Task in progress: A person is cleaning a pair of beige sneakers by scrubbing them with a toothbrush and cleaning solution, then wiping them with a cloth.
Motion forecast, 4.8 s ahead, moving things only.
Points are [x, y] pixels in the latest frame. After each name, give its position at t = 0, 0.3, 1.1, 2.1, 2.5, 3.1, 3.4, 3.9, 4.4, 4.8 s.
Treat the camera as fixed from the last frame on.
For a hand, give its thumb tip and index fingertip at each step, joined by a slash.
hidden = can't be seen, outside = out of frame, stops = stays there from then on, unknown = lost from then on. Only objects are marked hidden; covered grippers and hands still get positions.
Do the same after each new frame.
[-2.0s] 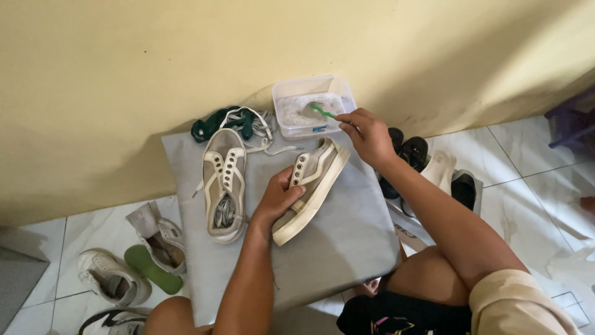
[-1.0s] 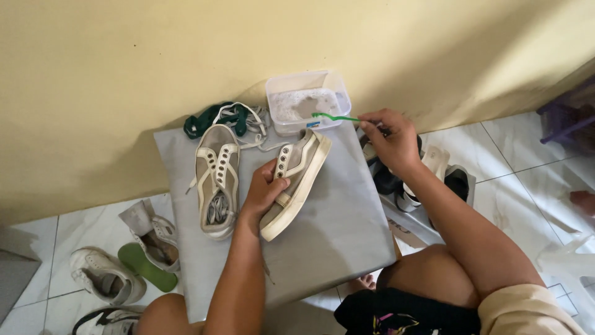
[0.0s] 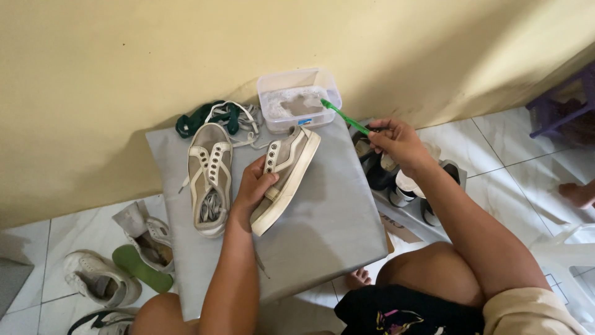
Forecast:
green toothbrush: [349, 120] [352, 113] [333, 153] [305, 174] [309, 164] [302, 172] [328, 149] [324, 152] [328, 148] [317, 158]
left hand: [280, 177]/[280, 169] [279, 176]/[280, 167] [274, 170]/[278, 172] [278, 172]/[277, 185] stops
right hand: [371, 134]/[372, 125] [374, 134]/[372, 124] [353, 139]/[353, 152] [315, 157]/[330, 160] [321, 150]/[333, 155] [315, 157]/[326, 159] [336, 141]/[345, 144] [330, 142]/[341, 142] [333, 139]/[345, 141] [325, 145]/[338, 145]

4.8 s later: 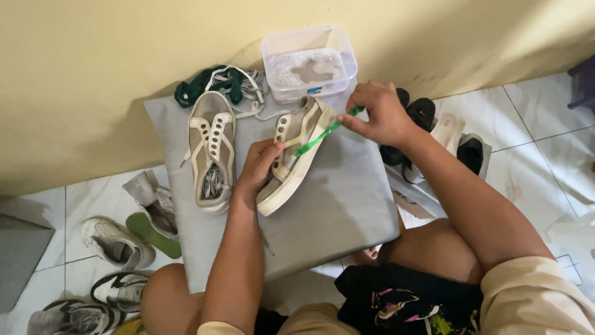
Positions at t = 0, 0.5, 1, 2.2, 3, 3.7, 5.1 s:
green toothbrush: [328, 131] [346, 107] [351, 101] [349, 110] [357, 96] [343, 112] [336, 125]
right hand: [338, 117]/[352, 117] [358, 99]/[370, 101] [363, 97]/[378, 97] [363, 99]/[373, 95] [372, 88]/[382, 89] [359, 105]/[361, 108] [351, 118]/[355, 123]

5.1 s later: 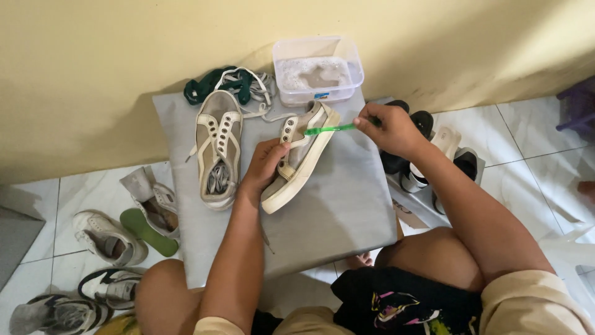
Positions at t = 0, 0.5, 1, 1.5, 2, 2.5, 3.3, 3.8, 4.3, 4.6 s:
green toothbrush: [340, 128] [339, 122] [342, 114] [334, 128] [330, 133] [322, 139] [346, 110] [339, 121] [341, 110] [334, 115]
left hand: [287, 144]/[287, 158] [284, 141]/[284, 158] [284, 139]/[286, 156] [295, 149]/[298, 129] [294, 151]/[298, 130] [295, 151]/[300, 131] [290, 154]/[294, 132] stops
right hand: [356, 122]/[359, 127] [357, 117]/[362, 120] [358, 114]/[363, 116] [352, 122]/[358, 127] [353, 123]/[356, 130] [346, 131]/[350, 136] [361, 112]/[368, 120] [357, 115]/[366, 123] [359, 109]/[366, 116] [351, 114]/[356, 122]

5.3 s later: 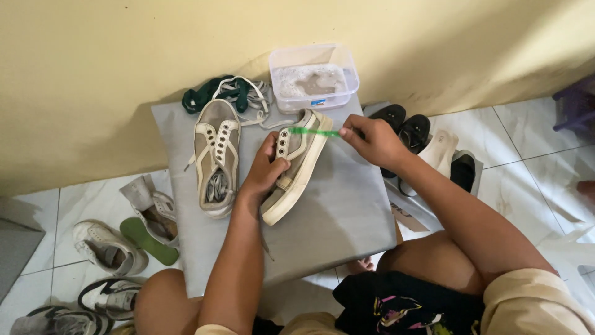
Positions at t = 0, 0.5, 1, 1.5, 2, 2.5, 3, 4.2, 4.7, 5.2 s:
unlaced beige sneaker: [297, 167] [308, 180] [322, 166] [286, 160] [276, 161] [271, 151] [270, 153] [259, 128] [250, 124] [250, 122]
green toothbrush: [324, 133] [360, 110] [378, 106] [365, 120] [354, 117] [342, 129] [340, 82] [338, 94] [351, 112] [358, 113]
left hand: [288, 168]/[291, 145] [303, 176]/[302, 167] [293, 162]/[302, 149] [255, 143]/[262, 140] [248, 141]/[250, 142] [262, 156]/[268, 149] [284, 203]/[294, 187] [267, 156]/[248, 144] [254, 144]/[242, 136] [248, 141]/[239, 132]
right hand: [342, 131]/[348, 138] [384, 113]/[382, 124] [402, 110]/[394, 127] [389, 122]/[383, 138] [379, 126]/[373, 139] [363, 132]/[362, 140] [364, 110]/[357, 100] [354, 117]/[348, 107] [373, 121]/[362, 117] [377, 126]/[368, 120]

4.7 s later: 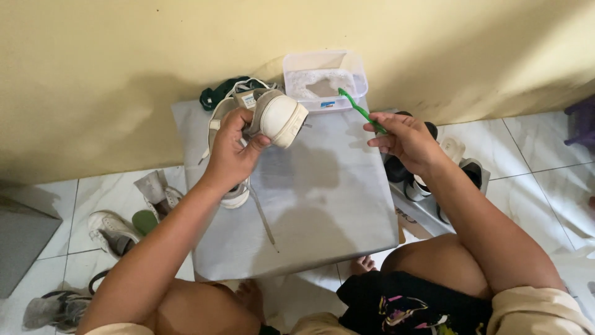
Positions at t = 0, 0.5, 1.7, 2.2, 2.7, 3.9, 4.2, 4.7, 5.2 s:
unlaced beige sneaker: [268, 116] [268, 115] [266, 118] [296, 150] stops
green toothbrush: [362, 112] [368, 112] [369, 109] [373, 108] [352, 162] [354, 178] [335, 185] [351, 178] [350, 176]
left hand: [271, 135]/[260, 127] [265, 132]/[257, 124] [263, 133]/[254, 126] [302, 181]/[294, 163] [304, 191]/[298, 183] [307, 194]/[297, 193] stops
right hand: [383, 120]/[372, 117] [386, 125]/[378, 120] [382, 131]/[378, 124] [384, 132]/[383, 123] [367, 164]/[365, 158] [364, 178]/[367, 167] [350, 181]/[353, 175] [362, 176]/[364, 167] [362, 173]/[362, 165]

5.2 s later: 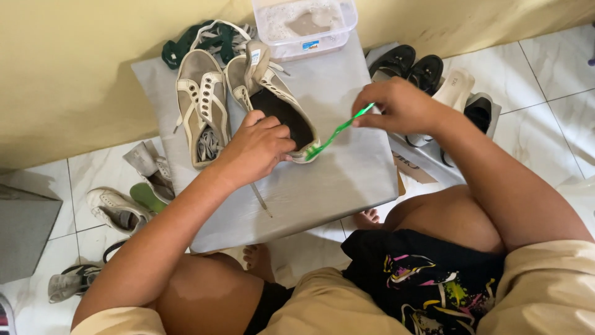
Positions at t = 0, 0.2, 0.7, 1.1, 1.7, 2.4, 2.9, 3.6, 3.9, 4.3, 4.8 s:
unlaced beige sneaker: [273, 104] [272, 104] [272, 104] [272, 105] [271, 105] [269, 106] [270, 106] [270, 106] [269, 114] [285, 134] [286, 131]
green toothbrush: [340, 129] [343, 125] [345, 118] [343, 116] [340, 122] [319, 146] [319, 149] [351, 115] [354, 98] [353, 105] [347, 123]
left hand: [295, 157]/[284, 155] [294, 157]/[283, 155] [287, 153]/[283, 158] [286, 152]/[285, 157] [289, 153]/[281, 157] [282, 150]/[283, 158] [293, 158]/[284, 154] [297, 170]/[299, 150] [288, 179]/[273, 168] [279, 209]/[276, 189] [305, 148]/[283, 105]
right hand: [353, 125]/[353, 114] [352, 122]/[354, 112] [356, 112]/[356, 106] [354, 109]/[353, 102] [352, 119]/[354, 109] [323, 142]/[350, 138] [327, 144]/[340, 138] [367, 111]/[370, 105] [372, 95]/[374, 91] [364, 104]/[368, 95] [349, 119]/[358, 108]

